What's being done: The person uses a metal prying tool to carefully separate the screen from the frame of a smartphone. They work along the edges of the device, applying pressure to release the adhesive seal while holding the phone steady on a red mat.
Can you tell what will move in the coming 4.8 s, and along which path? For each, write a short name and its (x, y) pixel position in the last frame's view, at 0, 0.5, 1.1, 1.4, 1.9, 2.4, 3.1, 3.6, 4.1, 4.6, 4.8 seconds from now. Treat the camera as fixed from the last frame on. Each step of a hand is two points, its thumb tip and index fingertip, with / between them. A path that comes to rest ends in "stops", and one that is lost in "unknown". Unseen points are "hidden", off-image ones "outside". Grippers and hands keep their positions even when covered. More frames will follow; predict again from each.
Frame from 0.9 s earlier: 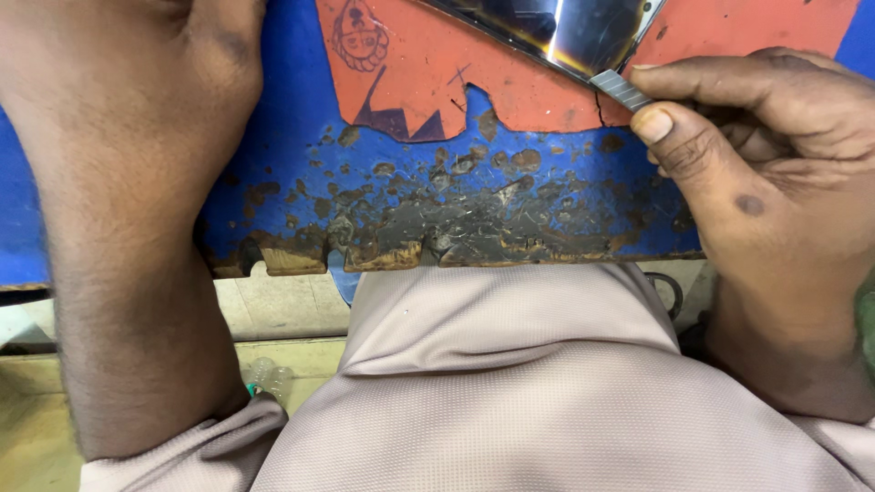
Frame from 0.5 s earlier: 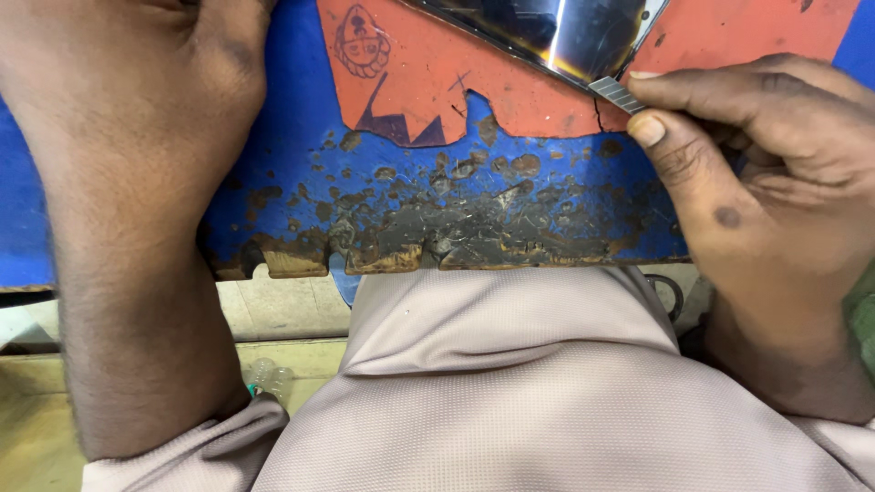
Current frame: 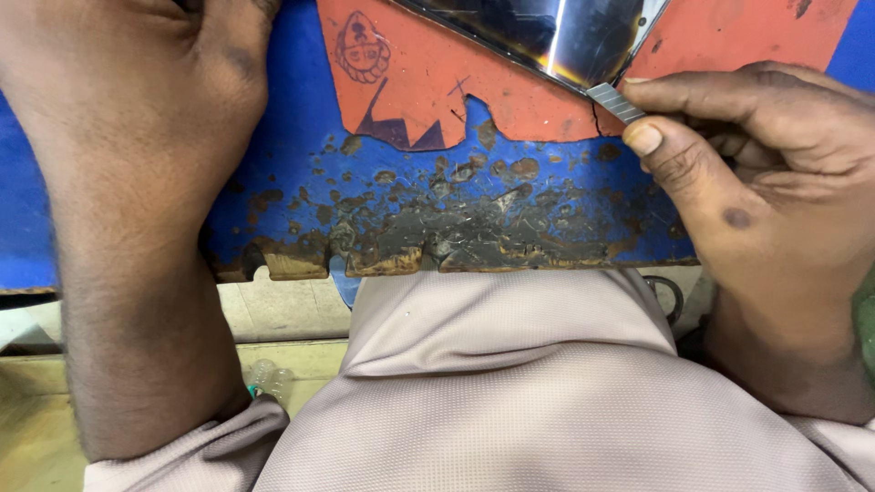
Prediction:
small metal snap-off blade: (617, 102) (615, 103) (613, 101) (613, 98) (610, 100) (608, 100) (606, 102) (606, 108) (610, 96) (641, 78) (582, 159)
black smartphone: (541, 23) (539, 23) (537, 17) (539, 16) (538, 16) (536, 15) (530, 11) (526, 12) (530, 3) stops
left hand: (233, 7)/(228, 38) (233, 7)/(223, 40) outside/(234, 20) outside/(229, 26) outside/(234, 19) (244, 1)/(227, 22) outside/(236, 20) outside/(254, 5) outside/(247, 4) outside/(253, 1) outside
right hand: (635, 132)/(651, 95) (630, 109)/(644, 72) (637, 133)/(649, 102) (644, 127)/(659, 98) (628, 111)/(650, 79) (639, 126)/(650, 93) (631, 123)/(650, 99) (628, 110)/(645, 85) (632, 106)/(649, 83) (661, 124)/(674, 72) (595, 125)/(623, 126)

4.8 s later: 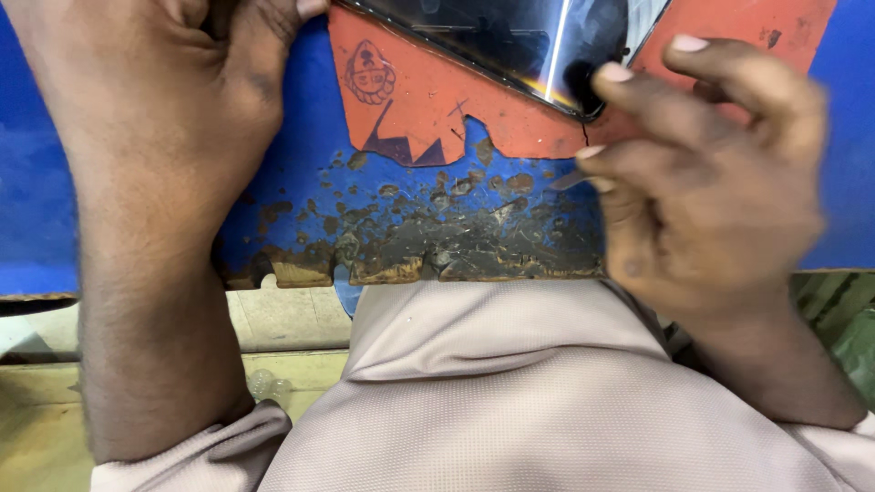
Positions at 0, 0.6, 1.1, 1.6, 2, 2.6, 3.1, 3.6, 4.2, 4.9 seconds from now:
small metal snap-off blade: (571, 179) (561, 218) (622, 138) (623, 120) (602, 119) (599, 120) (596, 120) (620, 108) (629, 107) hidden
black smartphone: (518, 33) (520, 28) (520, 34) (526, 37) (541, 54) (542, 55) (538, 55) (531, 48) (524, 42) (515, 21)
left hand: (277, 18)/(263, 30) (271, 9)/(257, 27) (275, 22)/(263, 34) (253, 23)/(247, 33) (240, 35)/(235, 67) (241, 37)/(236, 74) (253, 43)/(241, 63) (251, 35)/(233, 70) (240, 28)/(246, 43) (264, 17)/(256, 14)
right hand: (584, 148)/(610, 150) (583, 189)/(593, 197) (642, 148)/(655, 144) (658, 163)/(652, 130) (644, 169)/(634, 128) (638, 160)/(634, 126) (638, 167)/(634, 127) (660, 162)/(664, 122) (660, 165)/(660, 121) (719, 129)/(720, 74)

